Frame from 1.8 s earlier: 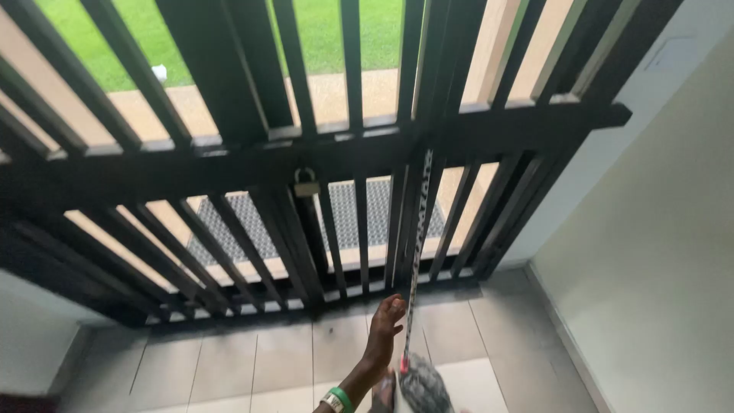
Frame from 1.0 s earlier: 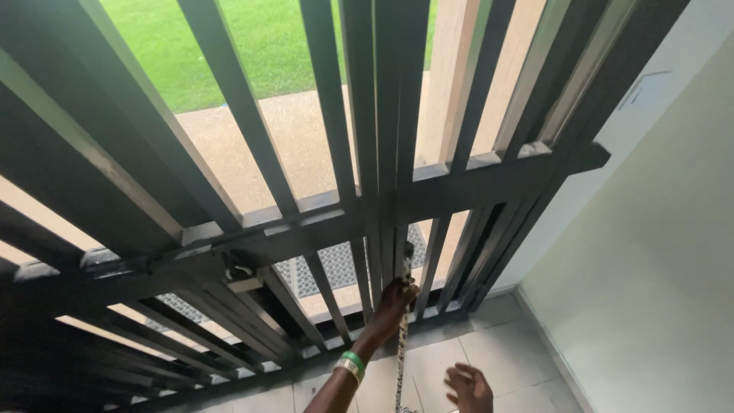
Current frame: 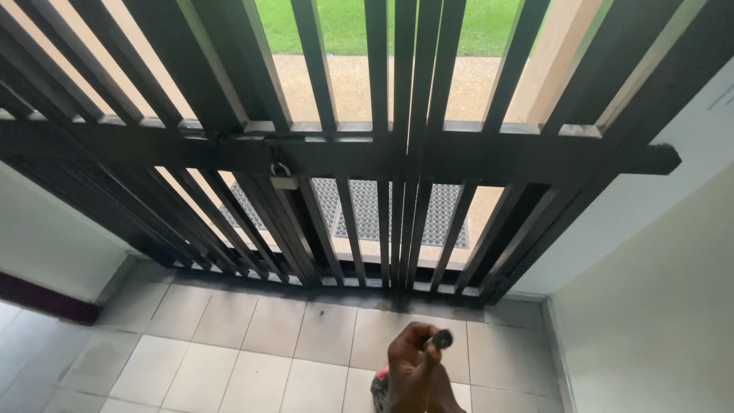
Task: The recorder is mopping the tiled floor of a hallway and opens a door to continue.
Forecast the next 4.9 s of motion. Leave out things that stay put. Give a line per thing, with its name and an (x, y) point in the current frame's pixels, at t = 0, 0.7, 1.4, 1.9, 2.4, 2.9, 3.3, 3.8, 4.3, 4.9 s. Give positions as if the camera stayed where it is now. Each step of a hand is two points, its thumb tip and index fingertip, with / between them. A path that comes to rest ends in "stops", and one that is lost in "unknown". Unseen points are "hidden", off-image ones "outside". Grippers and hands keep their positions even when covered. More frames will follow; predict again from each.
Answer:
string mop with patterned handle and grey head: (413, 365) outside (460, 305) (448, 339) (504, 238) (524, 221) (508, 224) (470, 262) (483, 285) (446, 279)
left hand: (434, 345)/(440, 336) outside (490, 305)/(474, 320) (469, 378)/(446, 390) (542, 217)/(523, 209) (585, 135)/(589, 130) (532, 122)/(546, 140) (490, 198)/(481, 221) (490, 267)/(482, 288) (443, 266)/(444, 282)

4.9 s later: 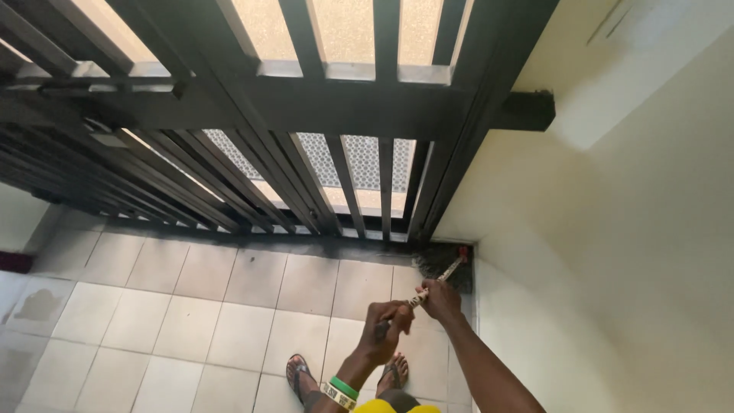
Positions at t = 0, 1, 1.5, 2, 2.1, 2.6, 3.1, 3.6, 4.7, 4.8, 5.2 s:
string mop with patterned handle and grey head: (422, 296) (444, 270) (488, 264) (468, 247) (471, 249) (479, 248) (421, 211) (393, 188) (396, 189) (381, 181) (345, 180)
left hand: (409, 305)/(412, 321) (453, 282)/(443, 296) (534, 282)/(518, 298) (539, 264)/(524, 278) (534, 256)/(523, 268) (496, 252)/(479, 264) (476, 226)/(462, 231) (386, 159)/(392, 175) (384, 167)/(369, 180) (369, 159)/(359, 169) (316, 129)/(315, 149)
right hand: (416, 288)/(423, 292) (427, 271)/(433, 268) (466, 279)/(466, 277) (457, 269)/(454, 255) (449, 261)/(454, 254) (463, 258)/(466, 256) (412, 228)/(416, 229) (383, 205)/(390, 213) (385, 199)/(389, 210) (378, 191)/(384, 200) (350, 195)/(357, 200)

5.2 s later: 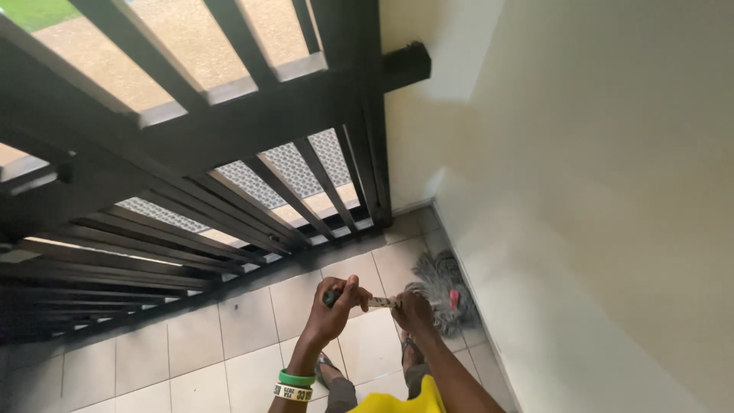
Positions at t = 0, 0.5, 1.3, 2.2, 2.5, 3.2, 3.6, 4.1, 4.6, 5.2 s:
string mop with patterned handle and grey head: (392, 303) (378, 264) (414, 158) (311, 128) (325, 134) (250, 130) (272, 146) (217, 158) (192, 166) (209, 140)
left hand: (356, 275)/(361, 300) (356, 232)/(359, 258) (426, 139)/(416, 152) (281, 105)/(282, 111) (297, 120)/(298, 128) (207, 95)/(226, 111) (220, 126)/(237, 135) (168, 124)/(168, 137) (142, 138)/(150, 146) (161, 118)/(169, 133)
right hand: (389, 300)/(397, 301) (376, 262)/(386, 270) (407, 181)/(415, 185) (326, 157)/(328, 156) (332, 156)/(333, 154) (268, 153)/(265, 155) (291, 165)/(291, 164) (241, 186)/(249, 189) (212, 189)/(219, 192) (225, 162)/(234, 167)

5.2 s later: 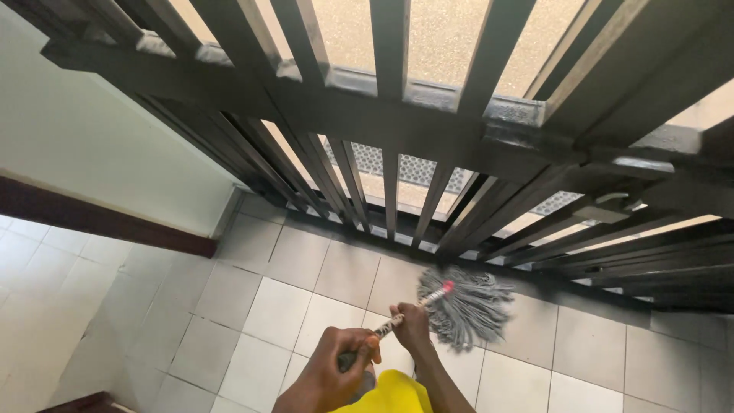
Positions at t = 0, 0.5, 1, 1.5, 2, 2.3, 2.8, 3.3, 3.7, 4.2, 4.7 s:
string mop with patterned handle and grey head: (401, 318) (369, 246) (432, 248) (381, 215) (355, 228) (351, 231) (252, 176) (286, 176) (257, 147) (169, 114) (189, 144)
left hand: (379, 338)/(376, 364) (371, 248)/(375, 246) (406, 211)/(409, 237) (397, 209)/(392, 217) (310, 216)/(323, 231) (297, 218)/(303, 234) (228, 165)/(230, 167) (229, 146)/(233, 164) (207, 118)/(209, 130) (118, 76)/(120, 92) (118, 116)/(125, 126)
right hand: (390, 305)/(397, 317) (357, 254)/(360, 255) (429, 259)/(433, 259) (369, 232)/(370, 230) (361, 243)/(361, 238) (356, 241)/(362, 241) (268, 197)/(274, 201) (306, 200)/(307, 200) (272, 170)/(279, 172) (195, 141)/(198, 144) (211, 167)/(216, 164)

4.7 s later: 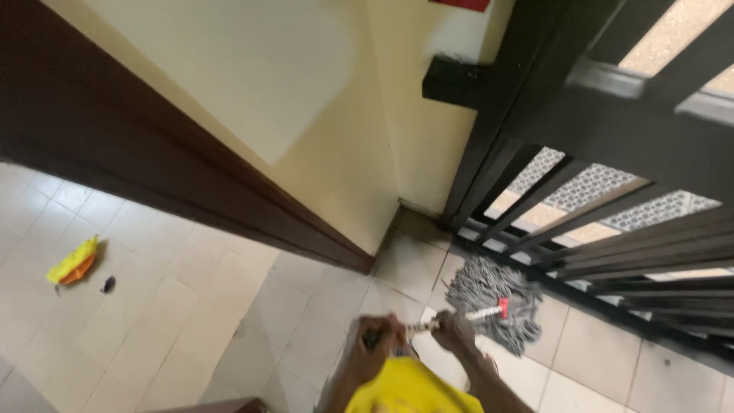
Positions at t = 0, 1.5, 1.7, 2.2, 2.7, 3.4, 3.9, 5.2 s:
string mop with patterned handle and grey head: (437, 325) (373, 246) (370, 248) (431, 293) (383, 288) (378, 281) (282, 308) (205, 302)
left hand: (393, 322)/(397, 333) (364, 265)/(361, 271) (351, 244)/(355, 257) (385, 281)/(393, 301) (385, 310)/(381, 326) (316, 287)/(333, 304) (230, 325)/(226, 319) (203, 297)/(198, 311)
right hand: (430, 323)/(432, 316) (374, 259)/(372, 259) (371, 264)/(372, 262) (421, 301)/(433, 304) (379, 285)/(382, 291) (382, 292)/(388, 290) (305, 316)/(315, 316) (231, 312)/(227, 305)

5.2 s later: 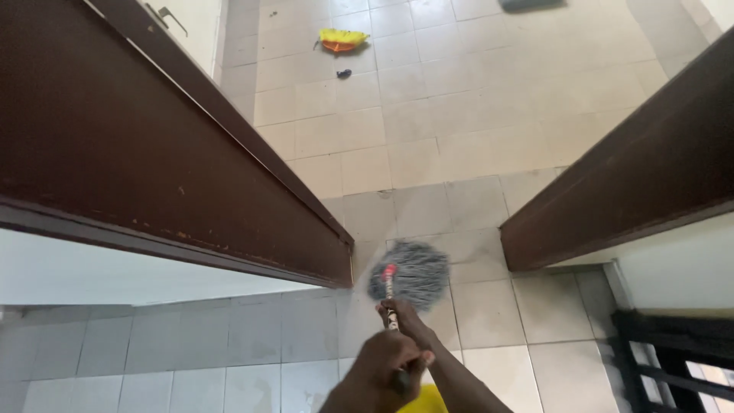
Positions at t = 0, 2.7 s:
string mop with patterned handle and grey head: (391, 312) (315, 141)
left hand: (426, 360)/(410, 365) (317, 129)/(313, 134)
right hand: (383, 315)/(385, 304) (290, 94)/(286, 104)

